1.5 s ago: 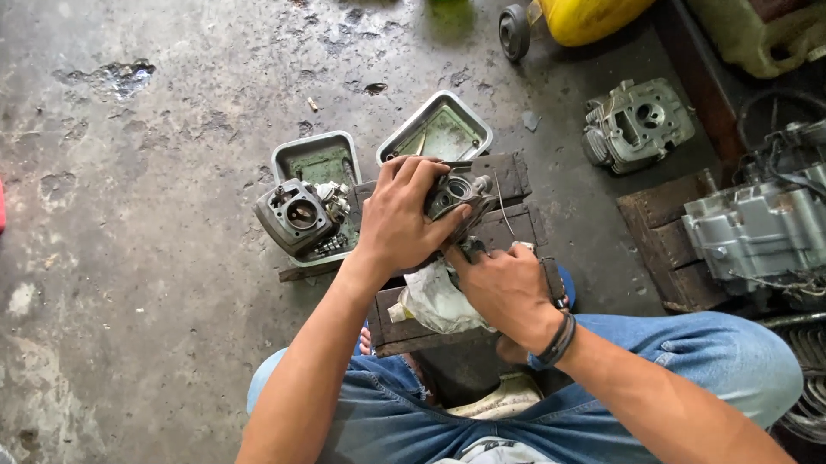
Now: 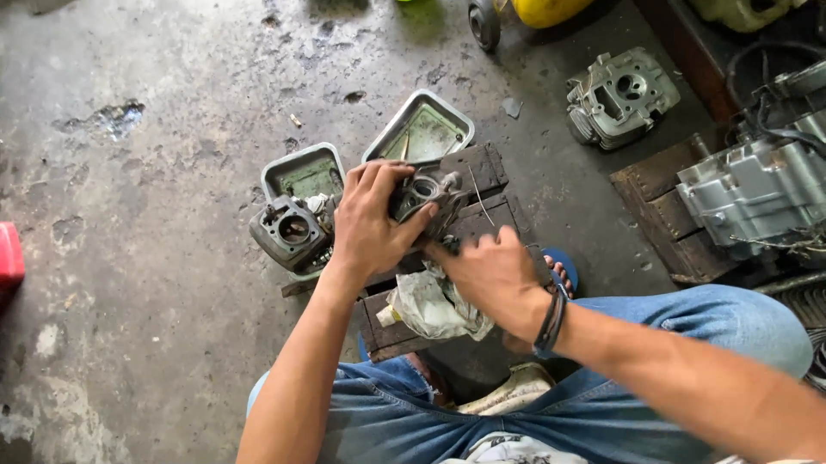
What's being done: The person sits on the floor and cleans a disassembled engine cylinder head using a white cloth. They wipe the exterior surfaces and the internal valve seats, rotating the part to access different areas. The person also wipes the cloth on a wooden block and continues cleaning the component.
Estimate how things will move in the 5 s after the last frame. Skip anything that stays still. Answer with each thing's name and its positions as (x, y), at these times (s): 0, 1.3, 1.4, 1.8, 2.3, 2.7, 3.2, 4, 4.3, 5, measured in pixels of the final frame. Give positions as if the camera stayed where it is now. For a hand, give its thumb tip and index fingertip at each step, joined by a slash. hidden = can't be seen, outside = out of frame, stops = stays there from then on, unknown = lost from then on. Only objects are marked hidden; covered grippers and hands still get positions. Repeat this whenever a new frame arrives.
right hand: (449, 264)/(437, 248) (430, 290)/(427, 256) (453, 270)/(425, 246) (450, 274)/(421, 257) (447, 275)/(426, 256) (430, 277)/(424, 257) (442, 268)/(426, 248) (443, 274)/(424, 253) (434, 275)/(421, 251) (446, 274)/(420, 254)

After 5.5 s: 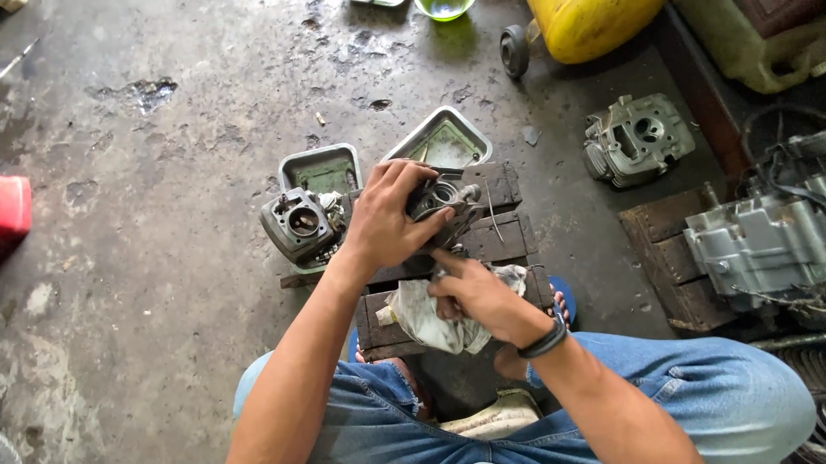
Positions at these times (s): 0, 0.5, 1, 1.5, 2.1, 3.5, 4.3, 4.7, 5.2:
right hand: (431, 290)/(419, 258) (420, 292)/(419, 249) (434, 291)/(426, 245) (462, 280)/(433, 250) (471, 276)/(438, 251) (473, 279)/(456, 267) (474, 274)/(436, 242) (477, 277)/(436, 244) (473, 273)/(445, 249)

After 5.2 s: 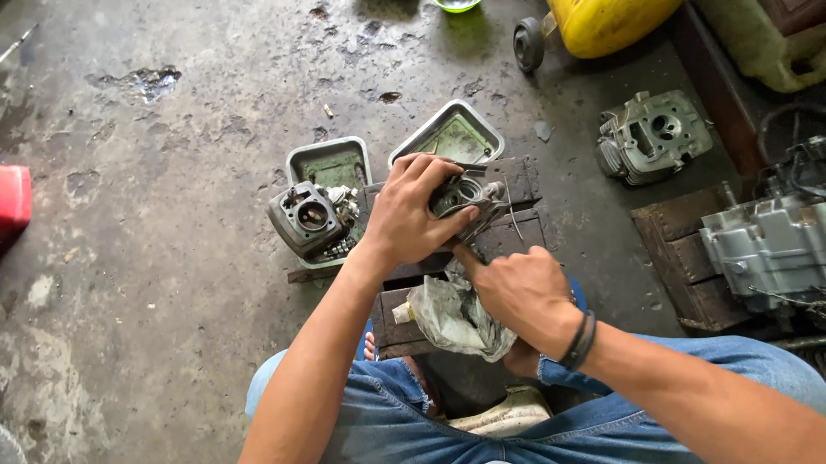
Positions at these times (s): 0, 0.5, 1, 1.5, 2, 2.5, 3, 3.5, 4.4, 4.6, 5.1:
grey metal cylinder head with studs: (463, 208) (463, 210) (463, 210) (451, 208) (395, 210) (373, 233) (398, 226) (405, 219) (415, 226) stops
left hand: (473, 214)/(460, 174) (472, 216)/(459, 175) (472, 215)/(459, 175) (460, 203)/(432, 147) (331, 197)/(342, 194) (348, 247)/(319, 227) (396, 246)/(366, 215) (423, 244)/(375, 218) (435, 263)/(379, 223) stops
right hand: (490, 273)/(461, 249) (482, 267)/(457, 240) (485, 275)/(455, 238) (520, 277)/(509, 235) (517, 244)/(537, 184) (418, 219)/(450, 159) (442, 208)/(436, 112) (427, 289)/(434, 257) (433, 291)/(433, 247) (458, 286)/(444, 253) (455, 286)/(438, 253)

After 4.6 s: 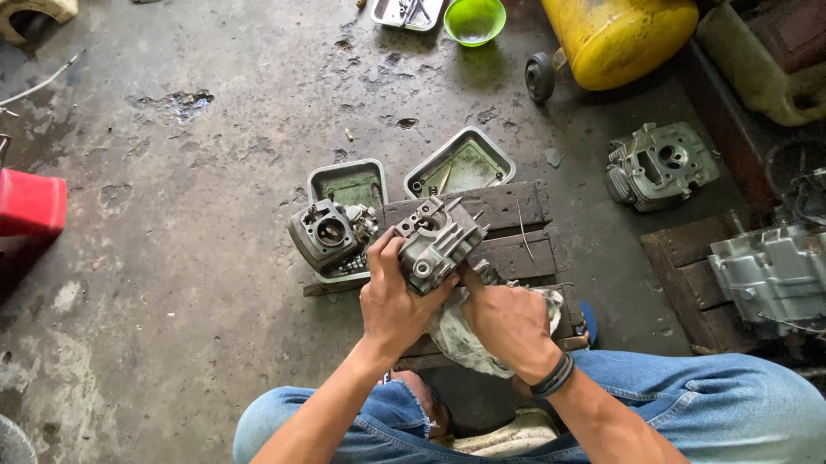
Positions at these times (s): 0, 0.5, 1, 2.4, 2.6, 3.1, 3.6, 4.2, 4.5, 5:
left hand: (456, 282)/(405, 242) (454, 280)/(403, 240) (452, 277)/(402, 237) (448, 268)/(421, 224) stops
right hand: (473, 301)/(460, 270) (470, 301)/(454, 270) (448, 299)/(451, 258) (466, 279)/(456, 248) (451, 296)/(450, 251) (466, 296)/(448, 248) (478, 295)/(454, 253) (460, 299)/(453, 255) (465, 289)/(449, 245) (470, 296)/(453, 252)

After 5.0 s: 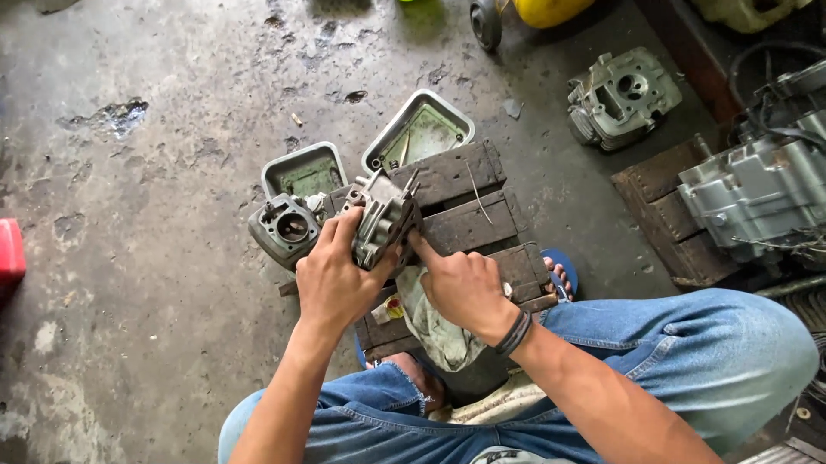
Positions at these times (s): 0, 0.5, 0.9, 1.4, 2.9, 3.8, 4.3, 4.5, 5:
grey metal cylinder head with studs: (383, 222) (379, 220) (381, 223) (382, 223) (364, 230) stops
stained white cloth: (441, 325) (441, 325) (441, 325) (441, 325) (440, 314) (486, 352) (492, 367) (485, 361) (484, 410)
left hand: (394, 255)/(363, 209) (392, 254)/(361, 209) (391, 253)/(363, 208) (392, 254)/(362, 209) (365, 264)/(318, 223) (474, 354)/(461, 321) (469, 361)/(470, 364) (458, 352)/(456, 358) (440, 379)/(430, 385)
right hand: (428, 275)/(405, 233) (421, 271)/(402, 229) (452, 262)/(409, 229) (436, 273)/(409, 240) (443, 287)/(439, 247) (494, 338)/(498, 352) (492, 394)/(524, 401) (475, 390)/(505, 399) (518, 462)/(505, 454)

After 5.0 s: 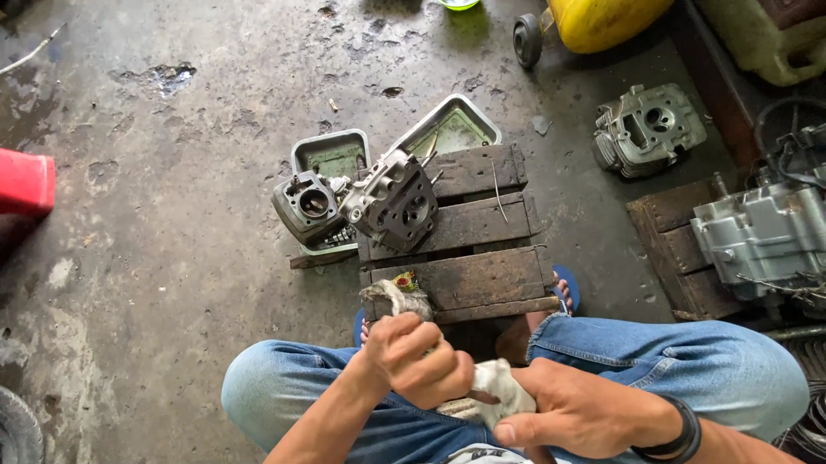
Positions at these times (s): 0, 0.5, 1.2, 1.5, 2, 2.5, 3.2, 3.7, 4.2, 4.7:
stained white cloth: (478, 384) (442, 289) (455, 260) (482, 273) (451, 295) (448, 291) (450, 291) (450, 290) (468, 292) (459, 288)
left hand: (442, 347)/(431, 352) (416, 270)/(427, 235) (454, 251)/(445, 229) (470, 269)/(464, 260) (392, 184)/(366, 150) (406, 181)/(396, 160) (407, 179)/(396, 159) (407, 179)/(396, 165) stops
right hand: (507, 424)/(494, 421) (552, 327)/(461, 273) (479, 256)/(469, 229) (519, 227)/(501, 210) (434, 237)/(424, 212) (432, 223)/(422, 210) (436, 227)/(429, 217) (440, 224)/(433, 218) (441, 223)/(442, 221) (420, 227)/(411, 213)

